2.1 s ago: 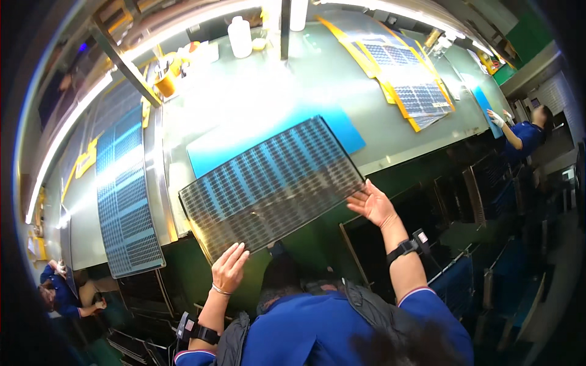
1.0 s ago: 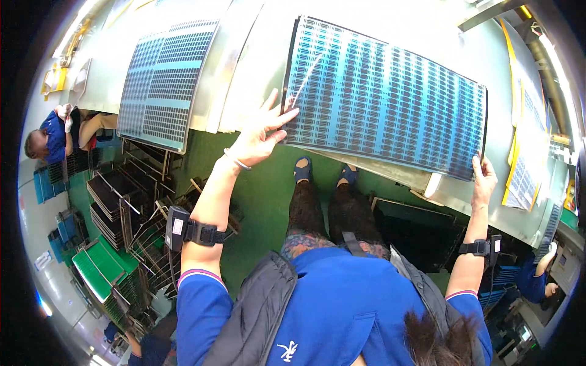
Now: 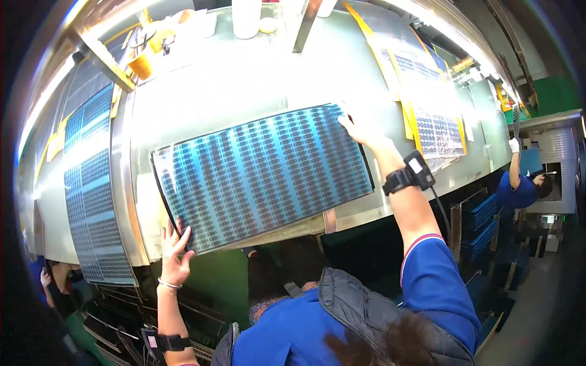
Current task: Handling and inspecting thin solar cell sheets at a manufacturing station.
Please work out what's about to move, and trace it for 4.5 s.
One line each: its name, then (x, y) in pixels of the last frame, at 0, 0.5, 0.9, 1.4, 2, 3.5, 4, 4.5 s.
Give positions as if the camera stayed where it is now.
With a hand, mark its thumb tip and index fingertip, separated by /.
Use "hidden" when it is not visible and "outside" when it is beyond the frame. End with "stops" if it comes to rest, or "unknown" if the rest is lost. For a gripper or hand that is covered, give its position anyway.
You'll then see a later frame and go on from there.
right hand: (340, 120)/(340, 106) (336, 114)/(331, 101) (334, 116)/(337, 100) (334, 154)/(341, 119) (307, 177)/(301, 149) (473, 41)/(465, 43) (421, 1)/outside (307, 291)/(311, 287)

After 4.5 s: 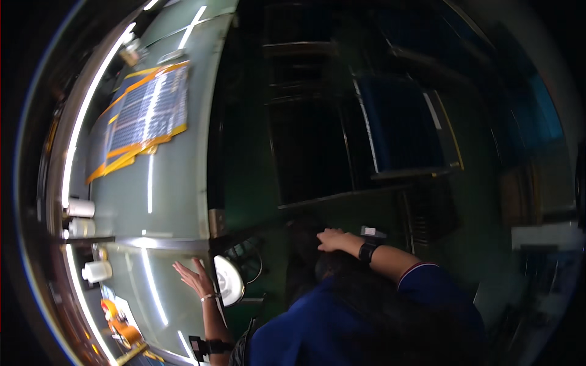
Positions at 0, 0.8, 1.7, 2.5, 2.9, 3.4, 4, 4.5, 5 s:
large blue metal sheet: hidden hidden (281, 83) (185, 293) (187, 293) (187, 310) (191, 332) (185, 317) (150, 297)
left hand: (195, 260)/(177, 259) (188, 259)/(176, 256) (218, 253)/(203, 250) outside outside/(286, 365) outside (254, 362)/(255, 356) (249, 365)/(252, 363) outside
right hand: (316, 249)/(318, 239) (342, 154)/(345, 155) (348, 79)/(338, 75) (211, 287)/(213, 288) (209, 284)/(213, 283) (216, 299)/(218, 300) (234, 305)/(236, 307) (223, 297)/(221, 297) (186, 284)/(187, 281)

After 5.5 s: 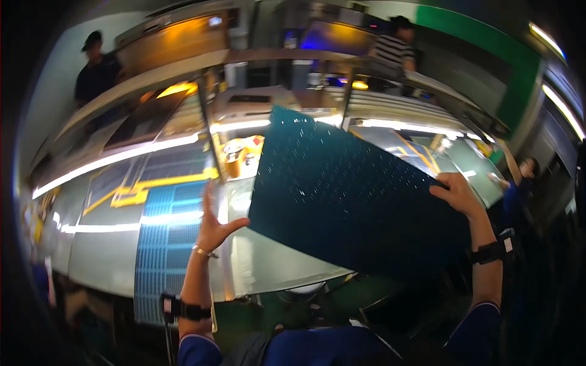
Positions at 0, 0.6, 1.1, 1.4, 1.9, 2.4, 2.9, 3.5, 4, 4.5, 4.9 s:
clear film with circles and grids: (169, 242) (169, 242) (173, 252) (169, 257) (169, 253) (180, 227) (304, 247) (299, 248) (304, 248) (305, 254) (312, 265)
large blue metal sheet: (353, 201) (309, 231) (314, 236) stops
left hand: (246, 221)/(211, 184) (254, 271)/(253, 277) (223, 336)/(208, 318) (221, 331)/(218, 326) (216, 308)/(210, 303) (207, 278)/(200, 273) (267, 321)/(270, 327) outside (257, 352)/(271, 356) (261, 346)/(272, 353) (252, 309)/(253, 306)
right hand: (431, 190)/(442, 192) (340, 248)/(338, 224) (281, 245)/(278, 232) (214, 261)/(199, 247) (202, 257)/(198, 256) (205, 268)/(184, 263) (322, 292)/(311, 286) (318, 294)/(305, 289) (350, 278)/(357, 263) (396, 263)/(397, 265) (413, 260)/(410, 254)

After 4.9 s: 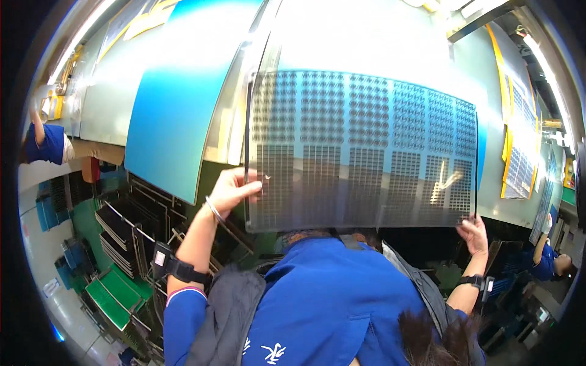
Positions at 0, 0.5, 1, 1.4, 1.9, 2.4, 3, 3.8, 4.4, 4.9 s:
clear film with circles and grids: (368, 151) (385, 103) (386, 104) (387, 102) (394, 111) (392, 111) (387, 108) (386, 116) (359, 120) (384, 116)
left hand: (261, 183)/(265, 177) (270, 135)/(275, 119) (265, 148)/(284, 125) (264, 148)/(284, 125) (256, 157)/(270, 133) (254, 156)/(270, 132) (253, 156)/(262, 127) (295, 44)/(290, 31) (280, 40)/(273, 28) (291, 47)/(276, 27)
right hand: (466, 221)/(468, 211) (491, 174)/(491, 170) (496, 173)/(496, 168) (497, 172)/(497, 166) (493, 128)/(491, 120) (480, 101)/(481, 93) (473, 98)/(476, 95) (469, 112)/(482, 103) (471, 191)/(484, 169) (471, 106)/(480, 98)

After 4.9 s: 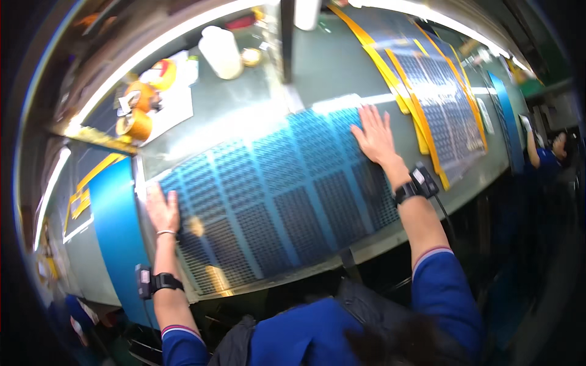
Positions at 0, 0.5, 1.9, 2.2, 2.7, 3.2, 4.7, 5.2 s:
clear film with circles and grids: (279, 197) (278, 216) hidden hidden hidden hidden hidden hidden
large blue metal sheet: (279, 197) (284, 209) (290, 178) (302, 170) stops
large blue metal sheet: (119, 242) (119, 242) (132, 258) (114, 306) (200, 286) (195, 307) (441, 299) (425, 285)
clear film with circles and grids: hidden hidden hidden hidden (200, 291) (195, 303) (203, 206) (195, 222)
left hand: (173, 194)/(155, 182) (221, 296)/(192, 269) (181, 317)/(166, 308) (151, 358)/(146, 357) (176, 339)/(178, 334) (247, 335)/(237, 327) (148, 269)/(144, 255) (146, 279)/(138, 267)
right hand: (355, 129)/(364, 109) (402, 214)/(414, 196) (285, 230)/(286, 212) (247, 261)/(243, 246) (237, 308)/(233, 305) (235, 302)/(227, 306) (424, 310)/(433, 307) (416, 293)/(424, 289)

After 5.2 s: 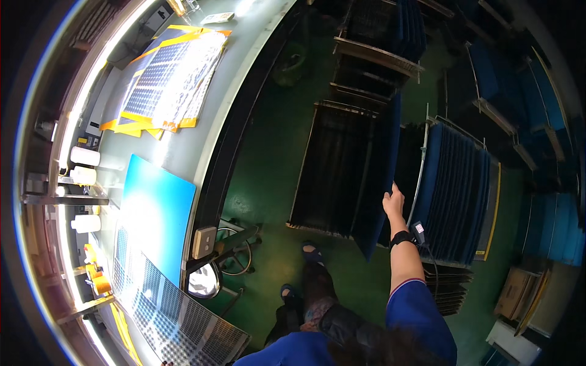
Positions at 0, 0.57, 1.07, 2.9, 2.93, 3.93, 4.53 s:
clear film with circles and grids: (169, 311) (131, 322) (168, 286) (163, 267) (161, 267) (157, 271) (157, 258)
left hand: (166, 363)/(166, 361) outside (205, 352)/(201, 346) (189, 340)/(171, 328) (189, 341)/(171, 328) (190, 341)/(174, 329) (193, 347)/(178, 334)
right hand: (388, 193)/(392, 179) (372, 172)/(393, 160) (232, 219)/(222, 231) (214, 148)/(212, 140) (213, 150)/(210, 143) (191, 177)/(189, 159) (148, 153)/(146, 145)

